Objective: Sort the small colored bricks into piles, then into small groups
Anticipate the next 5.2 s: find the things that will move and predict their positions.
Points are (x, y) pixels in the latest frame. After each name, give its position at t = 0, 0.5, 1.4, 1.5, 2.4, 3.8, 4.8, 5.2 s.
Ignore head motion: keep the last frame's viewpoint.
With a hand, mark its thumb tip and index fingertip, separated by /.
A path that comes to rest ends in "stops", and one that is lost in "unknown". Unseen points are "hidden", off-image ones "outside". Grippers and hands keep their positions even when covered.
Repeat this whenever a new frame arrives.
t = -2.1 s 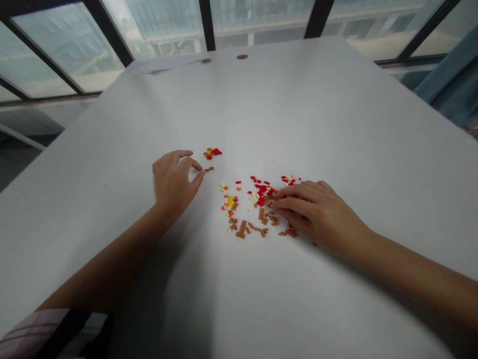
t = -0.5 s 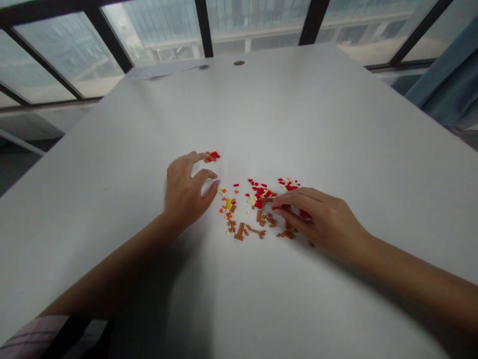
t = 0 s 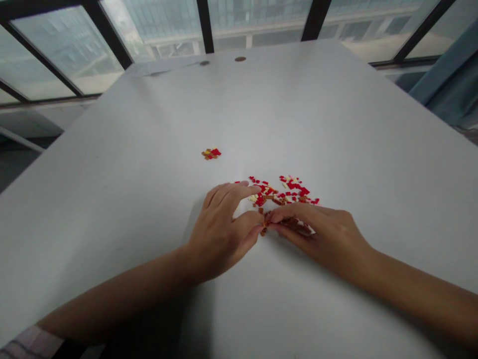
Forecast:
small brown brick: (265, 224) (216, 181) (204, 162) stops
left hand: (256, 221)/(259, 222) (214, 181)/(212, 182) (203, 177)/(205, 168) (203, 177)/(204, 164) (206, 179)/(205, 174) stops
right hand: (276, 219)/(271, 224) (298, 207)/(290, 212) (293, 211)/(288, 218) (294, 210)/(287, 216) (291, 211)/(285, 215) (275, 209)/(267, 209) (276, 215)/(267, 215) (272, 220)/(268, 221)

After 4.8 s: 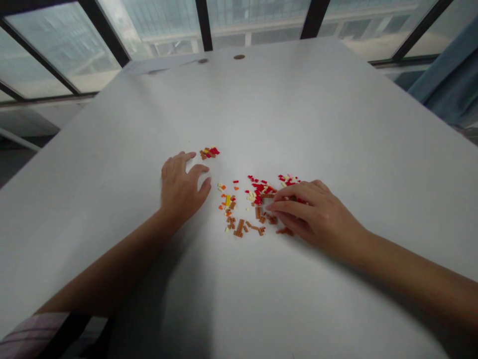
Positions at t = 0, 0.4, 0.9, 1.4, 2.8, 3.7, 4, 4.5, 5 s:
small brown brick: hidden (268, 212) (268, 217) (263, 226) (196, 161) (200, 156) stops
left hand: (206, 177)/(207, 172) (206, 177)/(207, 174) (250, 221)/(250, 219) (258, 225)/(258, 224) (192, 169)/(193, 166) (218, 192)/(226, 187) (219, 191)/(225, 185) (218, 186)/(220, 181) (217, 188)/(220, 184)
right hand: (276, 211)/(267, 212) (272, 216)/(269, 218) (275, 217)/(266, 221) (271, 224)/(266, 230) (281, 215)/(270, 217) (271, 230)/(263, 231) (265, 242)/(250, 238) (259, 248)/(242, 233) (272, 228)/(259, 220)

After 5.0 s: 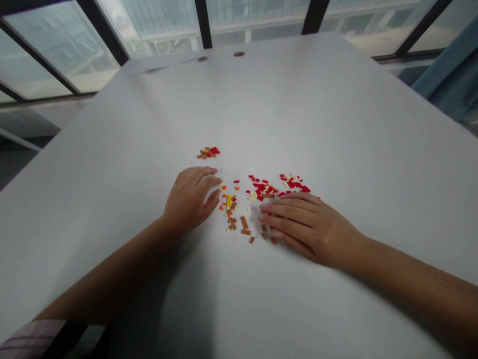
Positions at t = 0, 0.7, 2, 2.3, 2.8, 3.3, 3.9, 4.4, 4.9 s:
left hand: (217, 188)/(220, 184) (216, 197)/(225, 193) (216, 189)/(218, 190) (217, 191)/(222, 190) (216, 190)/(217, 192) (217, 191)/(220, 191) (218, 192)/(222, 192) (227, 193)/(230, 194) (251, 205)/(251, 201)
right hand: (273, 230)/(259, 221) (280, 222)/(269, 216) (270, 244)/(276, 250) (287, 244)/(267, 246) (292, 243)/(288, 241) (280, 228)/(260, 208) (277, 219)/(258, 204) (283, 204)/(265, 197) (287, 200)/(273, 195)

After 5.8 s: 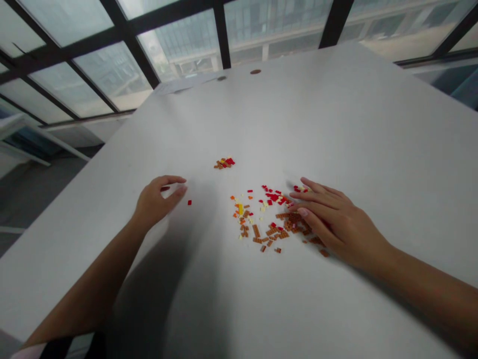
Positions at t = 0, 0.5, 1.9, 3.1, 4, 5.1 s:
small red square brick: (190, 202) (207, 197) (230, 169) stops
small red brick: (165, 188) hidden hidden hidden (216, 166) (216, 166)
left hand: (186, 186)/(184, 182) (202, 194)/(200, 190) (217, 177)/(220, 170) (227, 173)/(225, 171) (248, 195)/(251, 189) (265, 219)/(273, 198)
right hand: (301, 211)/(286, 204) (302, 210)/(286, 204) (299, 212)/(287, 208) (300, 211)/(287, 207) (290, 216)/(275, 201) (300, 210)/(287, 199)

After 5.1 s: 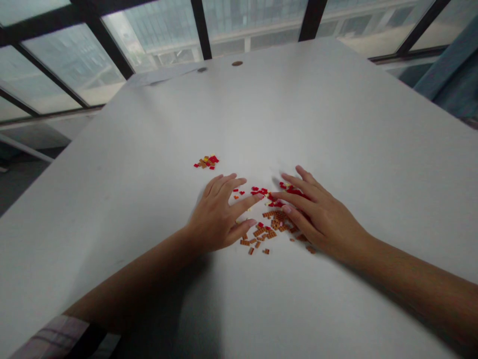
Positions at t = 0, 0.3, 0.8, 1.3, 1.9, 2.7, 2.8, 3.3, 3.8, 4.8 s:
left hand: (251, 219)/(259, 197) (252, 220)/(256, 202) (253, 220)/(252, 196) (260, 266)/(267, 204) (257, 255)/(268, 204) (260, 260)/(263, 211) (260, 260)/(263, 211) (261, 262)/(268, 210) (263, 260)/(270, 211) (260, 263)/(263, 224)
right hand: (285, 207)/(272, 196) (285, 206)/(273, 195) (293, 201)/(279, 195) (290, 203)/(276, 198) (290, 212)/(280, 217) (282, 218)/(275, 215) (282, 216)/(275, 214) (280, 215)/(279, 213) (284, 211)/(281, 209) (286, 220)/(285, 223)

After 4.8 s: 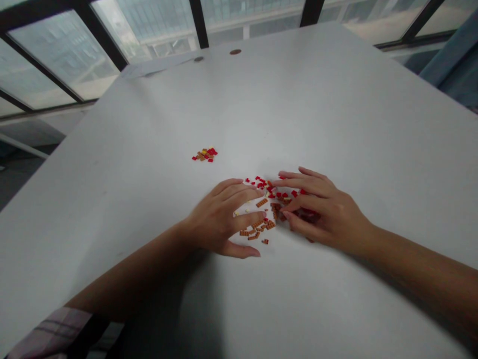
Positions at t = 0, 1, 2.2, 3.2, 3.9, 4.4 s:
tiny red brick: hidden (284, 197) (316, 176) hidden hidden hidden
left hand: (260, 256)/(263, 217) (259, 253)/(266, 214) (260, 258)/(274, 206) (259, 257)/(274, 221) (258, 257)/(269, 215) (258, 256)/(269, 216)
right hand: (285, 212)/(285, 215) (290, 198)/(286, 200) (322, 177)/(315, 181) (308, 214)/(295, 215) (309, 212)/(295, 216) (291, 224)/(284, 221)

